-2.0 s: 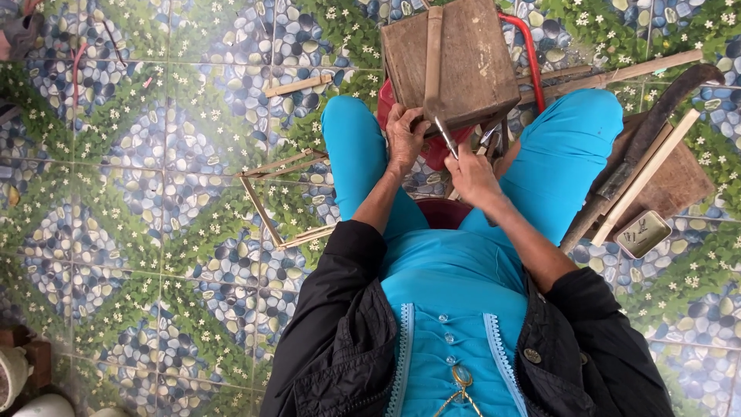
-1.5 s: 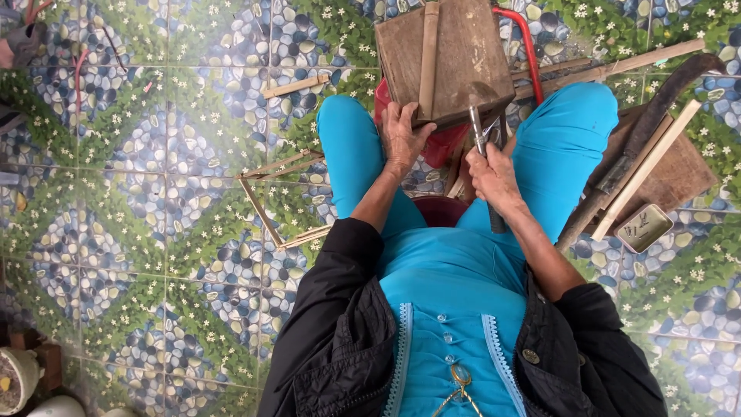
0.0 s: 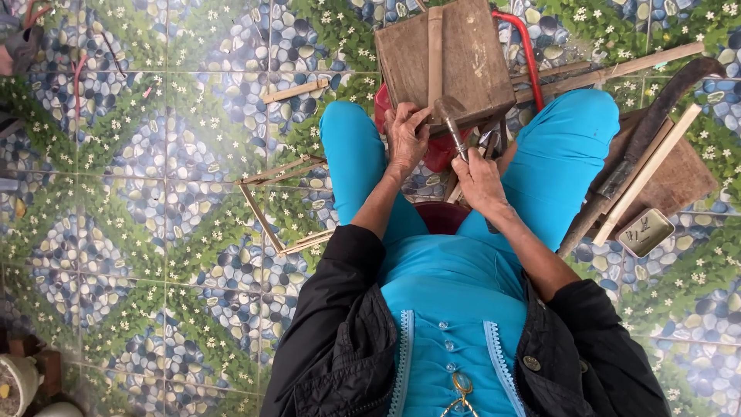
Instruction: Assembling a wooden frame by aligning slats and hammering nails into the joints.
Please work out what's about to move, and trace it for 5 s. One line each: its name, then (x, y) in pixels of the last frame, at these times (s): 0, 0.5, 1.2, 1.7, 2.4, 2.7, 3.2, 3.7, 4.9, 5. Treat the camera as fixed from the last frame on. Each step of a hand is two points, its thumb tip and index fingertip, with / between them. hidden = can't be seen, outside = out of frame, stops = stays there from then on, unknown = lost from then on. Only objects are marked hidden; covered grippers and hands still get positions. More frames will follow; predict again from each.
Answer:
claw hammer with black grip: (459, 142) (485, 151) (470, 152) (471, 152) (452, 148) (445, 142) (458, 142) (450, 142) (478, 147) (476, 147)
left hand: (427, 126)/(431, 109) (442, 128)/(427, 112) (416, 122)/(408, 115) (411, 120)/(407, 113) (419, 134)/(409, 120) (418, 136)/(409, 120) (425, 136)/(415, 117) (430, 133)/(419, 108) (400, 106)/(403, 107) (399, 107)/(404, 108)
right hand: (455, 158)/(464, 164) (476, 165)/(479, 177) (461, 168)/(466, 176) (461, 169)/(465, 176) (446, 165)/(454, 168) (442, 165)/(448, 164) (453, 160)/(461, 165) (449, 159)/(459, 162) (468, 163)/(465, 174) (466, 163)/(464, 174)

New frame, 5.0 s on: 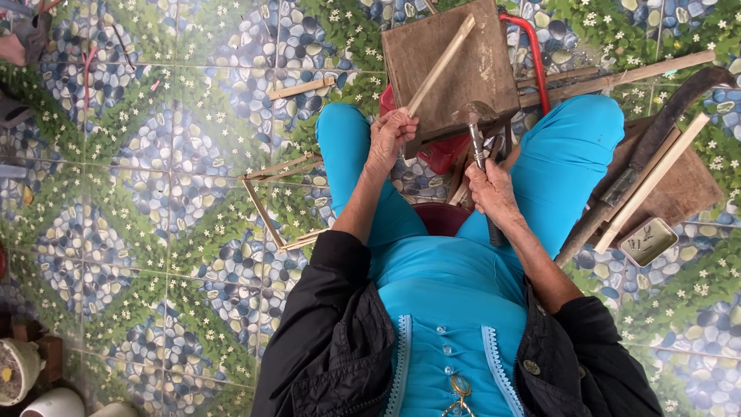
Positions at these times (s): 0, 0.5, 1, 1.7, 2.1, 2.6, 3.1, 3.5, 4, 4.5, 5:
claw hammer with black grip: (479, 152) (473, 152) (546, 144) (710, 206) (678, 199) (655, 196) stops
flat bamboo slat: (440, 66) (437, 66) (447, 74) (452, 74) (451, 77) (454, 76) (458, 76) (460, 79) (454, 80) (454, 70) (453, 85)
left hand: (404, 109)/(409, 111) (402, 109)/(407, 112) (411, 122)/(414, 112) (409, 123)/(417, 114) (409, 127)/(417, 117) (413, 126)/(420, 117) (416, 126)/(423, 118) (417, 130)/(424, 121) (411, 127)/(417, 119) (452, 107)/(436, 89) (427, 100)/(439, 85)
right hand: (469, 167)/(467, 178) (464, 168)/(463, 181) (529, 159)/(522, 167) (679, 211)/(680, 212) (650, 197)/(651, 200) (656, 229)/(659, 235) (652, 241)/(658, 232) (651, 229)/(654, 231) (650, 238)/(645, 240) (675, 241)/(679, 236) (663, 130)/(664, 133)

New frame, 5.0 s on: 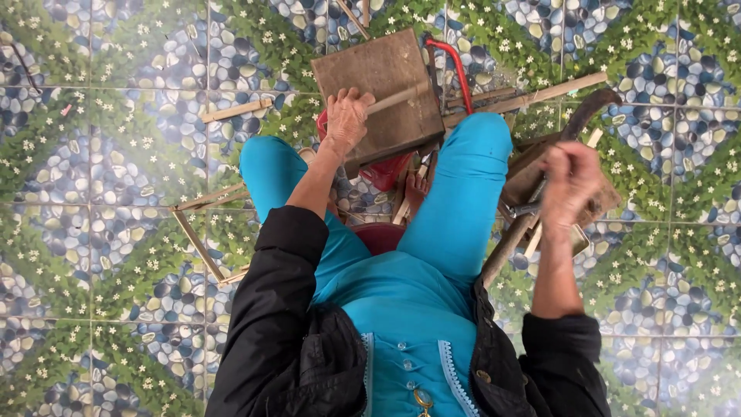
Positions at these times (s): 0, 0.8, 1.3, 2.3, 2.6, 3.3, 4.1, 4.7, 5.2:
flat bamboo slat: (380, 105) (364, 96) (370, 103) (371, 86) stops
left hand: (356, 120)/(367, 105) (378, 126)/(383, 112) (378, 143)/(379, 116) (377, 152)/(375, 130) (380, 149)/(378, 131) (382, 145)/(380, 135) (382, 145)/(379, 142) stops
right hand: (552, 148)/(553, 150) (391, 130)/(392, 128) (398, 135)/(398, 130) (380, 130)/(381, 128) (385, 131)/(384, 129) (384, 134)/(385, 134) stops

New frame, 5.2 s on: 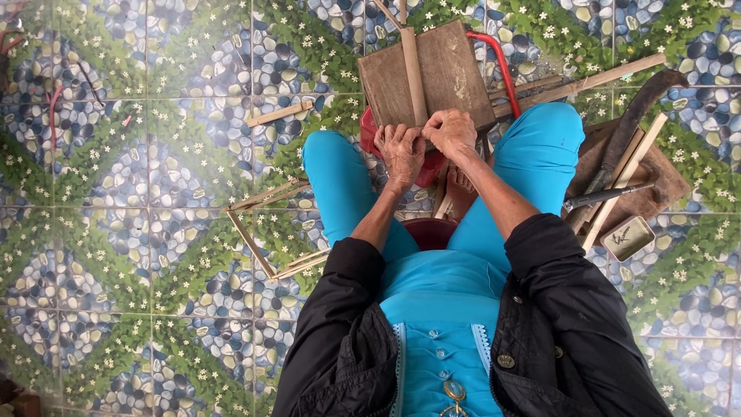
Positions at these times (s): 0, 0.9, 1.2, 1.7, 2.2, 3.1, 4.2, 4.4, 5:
claw hammer with black grip: (617, 192) (617, 192) (617, 192) (645, 198) (641, 215) (455, 167) (449, 165) (461, 158) (456, 163)
right hand: (427, 131)/(424, 132) (608, 157)/(605, 152) (611, 225)/(609, 225) (592, 196)/(610, 201) (623, 212)/(627, 216) (448, 193)/(452, 202) (450, 188)/(457, 193) (453, 182)/(462, 185) (454, 187)/(461, 195)

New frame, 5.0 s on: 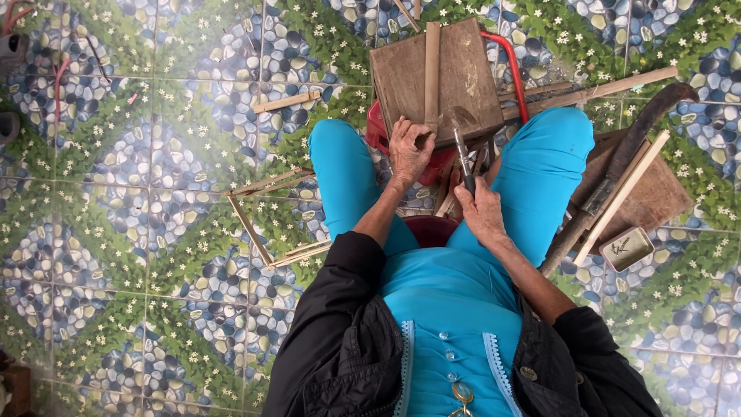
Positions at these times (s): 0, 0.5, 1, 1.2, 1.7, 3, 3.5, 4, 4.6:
claw hammer with black grip: (463, 156) (463, 155) (456, 163) (459, 160) (464, 156) (474, 157) (480, 154) (488, 150) (472, 152)
flat bamboo slat: (432, 78) (431, 77) (432, 76) (432, 76) (432, 75) (430, 77) (420, 85) (404, 118) (399, 123)
left hand: (432, 133)/(426, 131) (431, 133)/(429, 134) (432, 132)/(428, 134) (431, 131)/(428, 134) (433, 133)/(429, 128) (415, 128)/(438, 108) (431, 125)/(440, 109) (436, 128)/(440, 113) (424, 130)/(434, 114)
right hand: (457, 184)/(463, 192) (455, 185)/(462, 190) (456, 186)/(463, 192) (457, 184)/(465, 191) (458, 182)/(466, 190) (467, 184)/(476, 192) (472, 183)/(477, 190) (477, 180)/(484, 189) (468, 179)/(476, 183)

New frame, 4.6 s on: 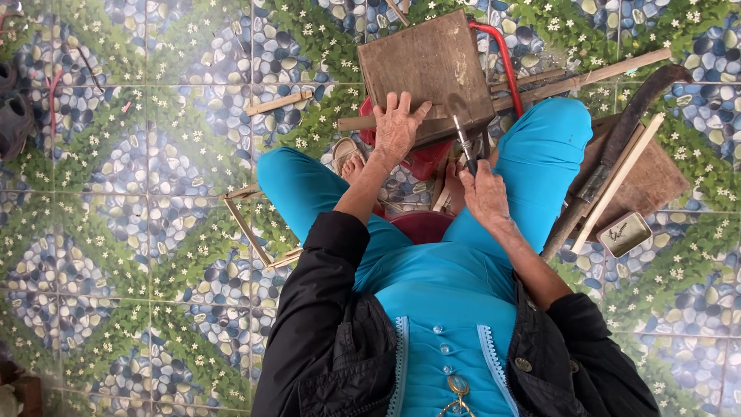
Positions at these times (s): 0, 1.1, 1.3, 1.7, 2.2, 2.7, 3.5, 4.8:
claw hammer with black grip: (465, 145) (474, 134) (469, 133) (454, 141) (457, 135) (446, 142) (452, 142) (470, 127)
flat bamboo slat: (391, 118) (388, 122) (383, 127) (379, 132) (378, 132) stops
left hand: (417, 124)/(426, 108) (402, 127)/(398, 105) (400, 133)/(389, 109) (396, 134)/(381, 126) (394, 135)/(382, 129) stops
right hand: (463, 172)/(471, 175) (462, 166)/(472, 166) (456, 166)/(468, 165) (451, 164)/(458, 171) (450, 164)/(458, 171) (446, 163)/(456, 175) (446, 167)/(452, 169) (460, 156)/(465, 158)

